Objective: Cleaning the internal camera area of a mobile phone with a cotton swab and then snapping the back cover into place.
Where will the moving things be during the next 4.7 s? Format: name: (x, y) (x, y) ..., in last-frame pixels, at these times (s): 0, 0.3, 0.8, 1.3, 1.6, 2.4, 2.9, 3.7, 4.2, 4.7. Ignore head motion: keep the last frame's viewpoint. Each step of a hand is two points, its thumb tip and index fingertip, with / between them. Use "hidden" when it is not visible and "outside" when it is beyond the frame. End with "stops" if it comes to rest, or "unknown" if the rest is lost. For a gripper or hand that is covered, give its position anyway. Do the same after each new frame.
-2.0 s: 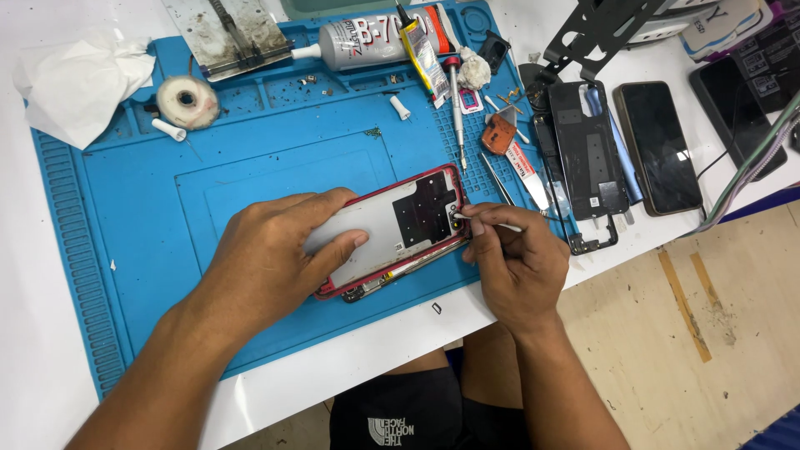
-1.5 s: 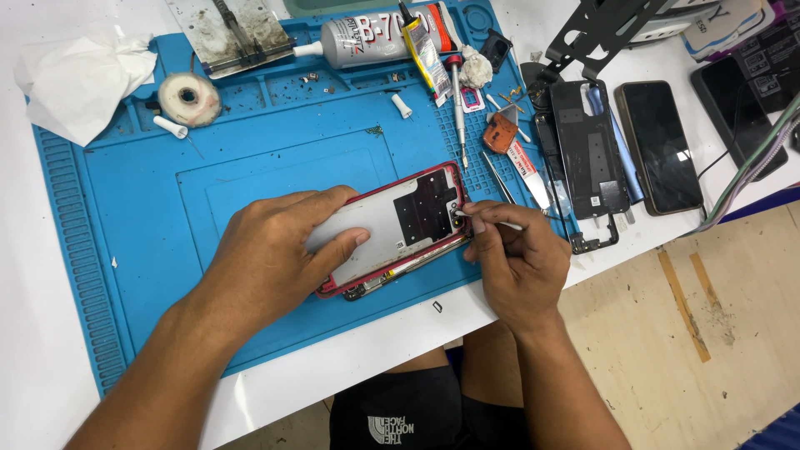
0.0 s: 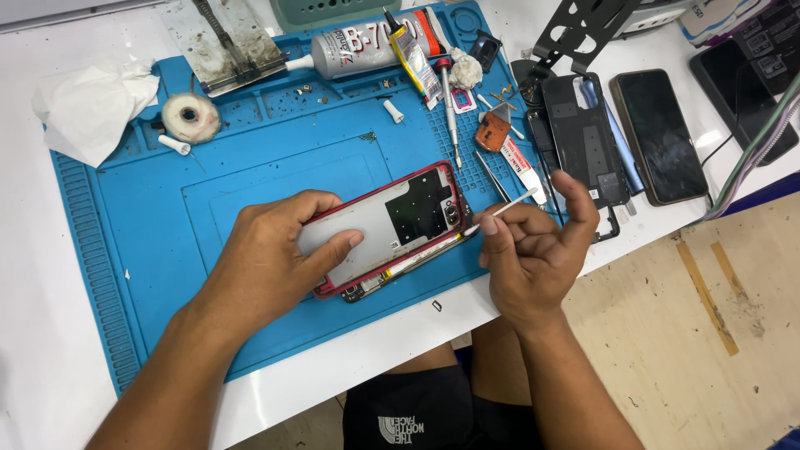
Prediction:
white cotton swab: (501, 210) (509, 214) (512, 211) (502, 213) (487, 214) outside outside outside (487, 157) (471, 203)
left hand: (356, 236)/(347, 217) (352, 230)/(343, 223) (351, 231)/(346, 221) (348, 234)/(351, 215) (347, 231)/(357, 215) (344, 234)/(347, 201) (349, 234)/(345, 208) (353, 235)/(347, 213) (348, 227)/(348, 182) (348, 229)/(348, 182)
right hand: (490, 220)/(545, 182) (503, 223)/(509, 215) (509, 216)/(563, 190) (502, 217)/(532, 198) (504, 219)/(520, 212) outside outside outside (504, 142)/(513, 129) (475, 203)/(469, 196)

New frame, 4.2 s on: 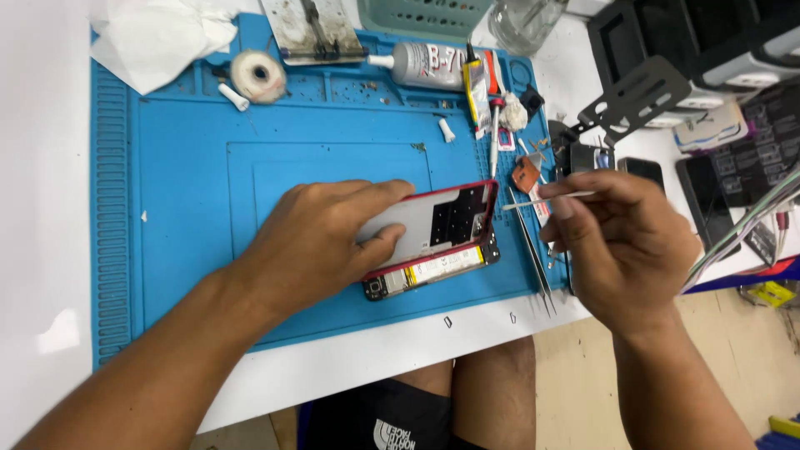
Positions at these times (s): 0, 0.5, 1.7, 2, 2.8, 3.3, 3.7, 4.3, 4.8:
red phone back cover with grey lining: (421, 225) (420, 229) (427, 229) (426, 228) (425, 230) (434, 236) stops
white cotton swab: (548, 200) (511, 236) (506, 269) (502, 268) (503, 267) (478, 277) (503, 270) (484, 276) (470, 286)
left hand: (395, 230)/(407, 187) (396, 232)/(408, 188) (404, 238)/(415, 198) (402, 238)/(414, 199) (403, 238)/(412, 196) (408, 246)/(422, 212) (410, 250)/(426, 213) (409, 254)/(426, 216) (407, 246)/(426, 218)
right hand: (567, 191)/(578, 182) (513, 237)/(512, 230) (499, 265)/(506, 266) (497, 267)/(503, 264) (502, 267)/(505, 263) (475, 284)/(479, 276) (506, 269)/(508, 263) (493, 287)/(487, 278) (474, 299)/(474, 291)

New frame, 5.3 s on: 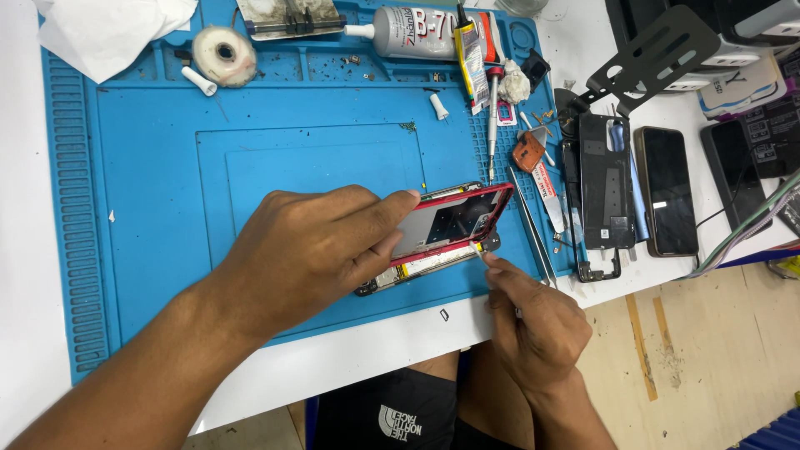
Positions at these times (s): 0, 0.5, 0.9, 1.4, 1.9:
white cotton swab: (490, 270) (491, 268) (494, 267) (485, 267) (507, 245)
right hand: (500, 278)/(493, 271) (500, 276)/(494, 268) (502, 274)/(496, 270) (499, 272)/(492, 269) (515, 258)/(504, 254)

